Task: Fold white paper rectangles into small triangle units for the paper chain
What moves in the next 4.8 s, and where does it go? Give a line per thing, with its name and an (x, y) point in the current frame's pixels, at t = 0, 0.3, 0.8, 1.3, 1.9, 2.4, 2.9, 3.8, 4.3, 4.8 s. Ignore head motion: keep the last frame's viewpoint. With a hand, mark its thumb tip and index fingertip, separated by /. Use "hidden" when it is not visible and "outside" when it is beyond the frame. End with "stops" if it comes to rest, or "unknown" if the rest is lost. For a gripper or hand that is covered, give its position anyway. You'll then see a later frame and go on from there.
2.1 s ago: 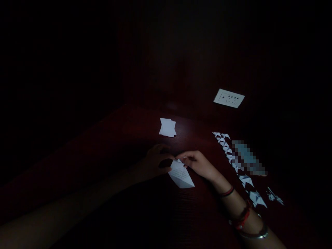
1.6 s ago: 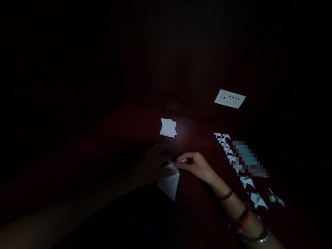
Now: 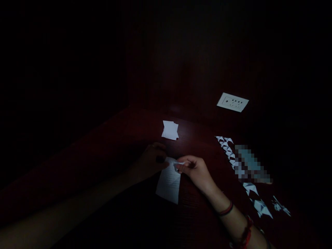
white paper sheet with creases: (170, 181) (167, 173) (176, 154) (177, 156) (177, 157) (177, 154) (176, 155) (175, 156) (176, 158) (174, 160)
left hand: (168, 163)/(167, 162) (170, 158)/(172, 154) (175, 162)/(174, 153) (171, 159)/(176, 156) (171, 160)/(175, 157) (171, 159)/(175, 157) (174, 160)/(172, 150) (173, 158)/(171, 150) (175, 160)/(179, 157) (177, 162)/(176, 158)
right hand: (176, 166)/(176, 164) (180, 161)/(175, 158) (185, 158)/(181, 155) (184, 159)/(178, 158) (184, 160)/(178, 159) (184, 160)/(178, 159) (186, 157)/(182, 157) (185, 159)/(181, 159) (183, 159)/(180, 155) (184, 159)/(180, 158)

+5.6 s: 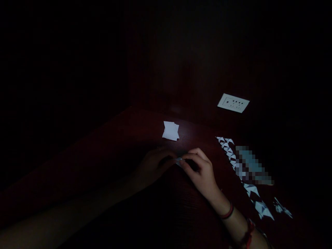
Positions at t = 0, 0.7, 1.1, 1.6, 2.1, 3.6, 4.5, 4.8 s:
white paper sheet with creases: (178, 161) (175, 164) (176, 168) (177, 172) (176, 174) (170, 183) stops
left hand: (175, 160)/(177, 161) (175, 158)/(176, 160) (176, 160)/(178, 162) (178, 161)/(179, 163) (176, 161)/(176, 163) (174, 164)/(176, 168) (173, 167)/(174, 171) (174, 166)/(174, 171)
right hand: (183, 162)/(181, 161) (185, 160)/(182, 161) (183, 163)/(181, 163) (183, 163)/(181, 164) (181, 164)/(180, 165) (185, 165)/(180, 169) stops

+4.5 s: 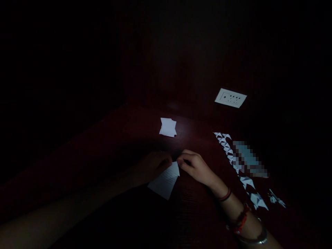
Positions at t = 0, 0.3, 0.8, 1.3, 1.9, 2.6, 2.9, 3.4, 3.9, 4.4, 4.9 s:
white paper sheet with creases: (165, 181) (167, 180) (171, 176) (171, 174) (173, 172) (171, 172) (176, 174) (177, 174) (179, 167) (179, 169) (176, 166)
left hand: (170, 163)/(170, 166) (171, 162)/(170, 167) (170, 160)/(171, 163) (169, 159)/(170, 162) (166, 162)/(169, 161) (163, 165)/(171, 164) (158, 165)/(172, 168) (157, 164)/(174, 166) (154, 165)/(173, 167) (153, 165)/(171, 169) (157, 165)/(173, 163)
right hand: (180, 162)/(178, 167) (180, 160)/(179, 165) (179, 162)/(180, 165) (181, 163)/(180, 165) (179, 162)/(176, 160) (178, 165)/(172, 163) (179, 165)/(174, 162) (180, 166)/(177, 166) (184, 164)/(179, 159) (181, 167)/(177, 164) (181, 170)/(174, 163)

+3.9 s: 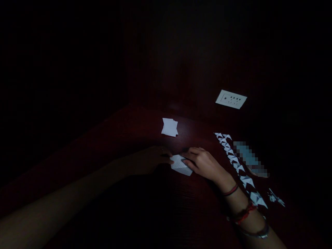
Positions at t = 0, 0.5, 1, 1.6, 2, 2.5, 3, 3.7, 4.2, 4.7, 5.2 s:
white paper sheet with creases: (181, 165) (181, 166) (178, 163) (177, 161) (177, 161) (177, 161) (177, 160) (179, 156) (176, 158) (172, 160) (173, 160)
left hand: (156, 163)/(175, 164) (156, 162)/(173, 166) (159, 162)/(174, 160) (159, 162)/(173, 164) (158, 163)/(173, 163) (159, 163)/(172, 163) (159, 163)/(171, 163) (168, 167)/(176, 167) (172, 164)/(173, 146) (171, 164)/(173, 152) (172, 164)/(174, 152)
right hand: (185, 162)/(180, 157) (182, 164)/(179, 162) (182, 167)/(176, 161) (183, 164)/(178, 162) (183, 164)/(173, 161) (183, 162)/(174, 157) (185, 162)/(179, 163) (187, 154)/(186, 143) (184, 153)/(183, 145) (177, 162)/(171, 161) (179, 159)/(173, 153)

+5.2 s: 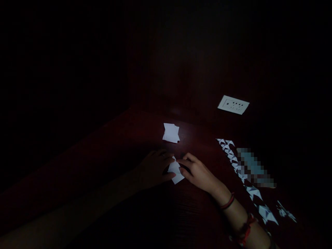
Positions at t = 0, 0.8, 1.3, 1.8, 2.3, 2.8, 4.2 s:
left hand: (174, 175)/(176, 161) (176, 176)/(177, 160) (174, 174)/(176, 158) (173, 173)/(178, 167) (173, 170)/(175, 160) (173, 170)/(176, 160) (168, 165)/(173, 164)
right hand: (182, 170)/(175, 163) (183, 170)/(177, 169) (190, 171)/(189, 176) (183, 166)/(178, 159) (180, 173)/(176, 156) (179, 172)/(177, 155) (186, 173)/(186, 170)

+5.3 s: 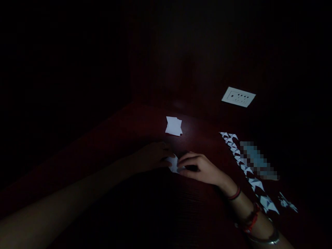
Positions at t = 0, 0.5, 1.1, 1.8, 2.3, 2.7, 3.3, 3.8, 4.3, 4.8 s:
white paper sheet with creases: (174, 164) (176, 165) (175, 160) (180, 155) (176, 159) (177, 161) (178, 165) stops
left hand: (171, 165)/(175, 158) (169, 162)/(176, 158) (167, 161)/(169, 155) (171, 152)/(172, 154) (170, 155)/(168, 155) (171, 157)/(169, 158) (171, 164)/(173, 165) (176, 171)/(174, 166) (171, 166)/(174, 165) (173, 165)/(180, 158)
right hand: (182, 174)/(176, 170) (185, 175)/(180, 171) (188, 166)/(192, 169) (186, 151)/(186, 145) (183, 156)/(180, 157) (182, 159)/(179, 163) (181, 159)/(179, 164) (181, 156)/(185, 169) (183, 162)/(180, 159) (183, 162)/(180, 157)

